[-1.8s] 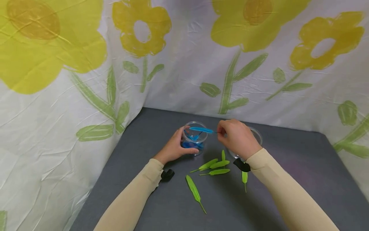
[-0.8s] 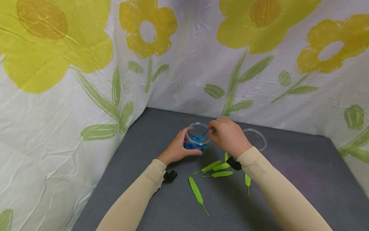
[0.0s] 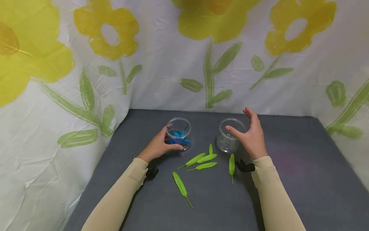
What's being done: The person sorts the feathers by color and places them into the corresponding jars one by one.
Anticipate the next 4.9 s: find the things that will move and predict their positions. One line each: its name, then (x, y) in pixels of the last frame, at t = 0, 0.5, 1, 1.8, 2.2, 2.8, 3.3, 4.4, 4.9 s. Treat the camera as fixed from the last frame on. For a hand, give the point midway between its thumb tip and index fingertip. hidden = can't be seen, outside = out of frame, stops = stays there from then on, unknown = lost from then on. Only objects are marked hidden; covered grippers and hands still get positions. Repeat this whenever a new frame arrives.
green feather: (181, 187) (181, 187) (181, 187) (196, 183) (203, 158) (226, 126) (233, 124) (237, 143) (237, 143)
left hand: (174, 134) (167, 155) (189, 197) (198, 185) (211, 152) (228, 112) (233, 113) (222, 147) (228, 178)
right hand: (232, 117) (228, 123) (227, 126) stops

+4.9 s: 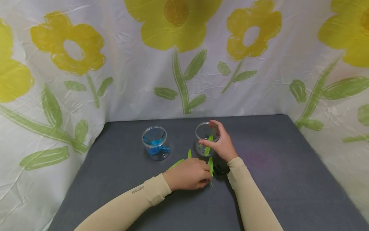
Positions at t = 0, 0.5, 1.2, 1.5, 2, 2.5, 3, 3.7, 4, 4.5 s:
green feather: (211, 169) (211, 165) (204, 163) (199, 162) (191, 152) (201, 130) (201, 129) (201, 146) stops
left hand: (204, 181) (210, 183) (212, 186) (209, 183) (202, 155) (197, 122) (197, 119) (195, 126) (189, 137) (168, 164)

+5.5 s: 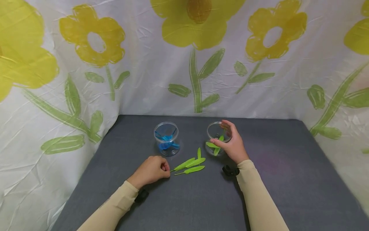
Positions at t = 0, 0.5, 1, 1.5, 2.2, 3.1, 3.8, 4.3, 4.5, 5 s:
green feather: (183, 165) (187, 157) (206, 138) (217, 130) (223, 130) (223, 137) (222, 137) (222, 138) (223, 134) hidden
left hand: (165, 172) (170, 167) (182, 147) (192, 133) (201, 131) (204, 135) (206, 132) (206, 131) (206, 130) (203, 132)

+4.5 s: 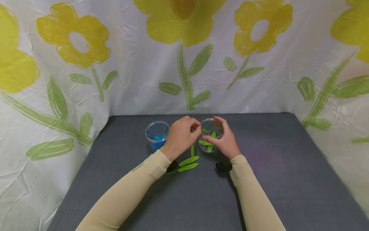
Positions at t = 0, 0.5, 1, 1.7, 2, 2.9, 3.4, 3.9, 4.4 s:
green feather: (188, 161) (188, 161) (188, 161) (188, 161) (187, 161) (186, 157) (189, 147) (189, 129) (206, 131)
left hand: (197, 127) (194, 129) (188, 144) (169, 169) (168, 170) (169, 170) (172, 159) (170, 139) (190, 133)

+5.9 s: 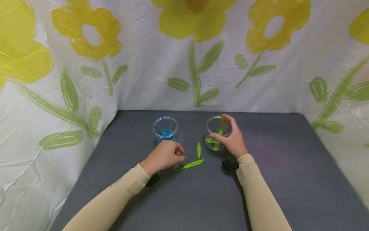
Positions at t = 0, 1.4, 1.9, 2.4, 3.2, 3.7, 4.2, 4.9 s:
green feather: (192, 164) (189, 161) (192, 147) (198, 128) (217, 126) (217, 130) hidden hidden
left hand: (180, 157) (173, 168) (174, 156) (178, 136) (201, 127) (211, 123) (202, 127) (197, 155)

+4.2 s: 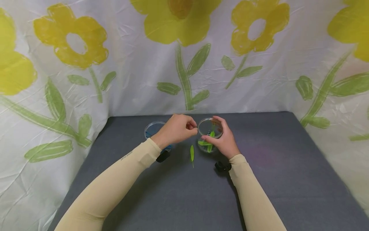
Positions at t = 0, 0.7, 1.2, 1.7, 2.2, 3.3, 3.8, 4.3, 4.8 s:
green feather: (192, 154) (192, 154) (191, 146) (191, 148) hidden hidden hidden hidden hidden
left hand: (193, 130) (190, 158) (191, 162) (193, 162) (193, 161) (194, 122) (201, 118) (203, 118) (192, 123)

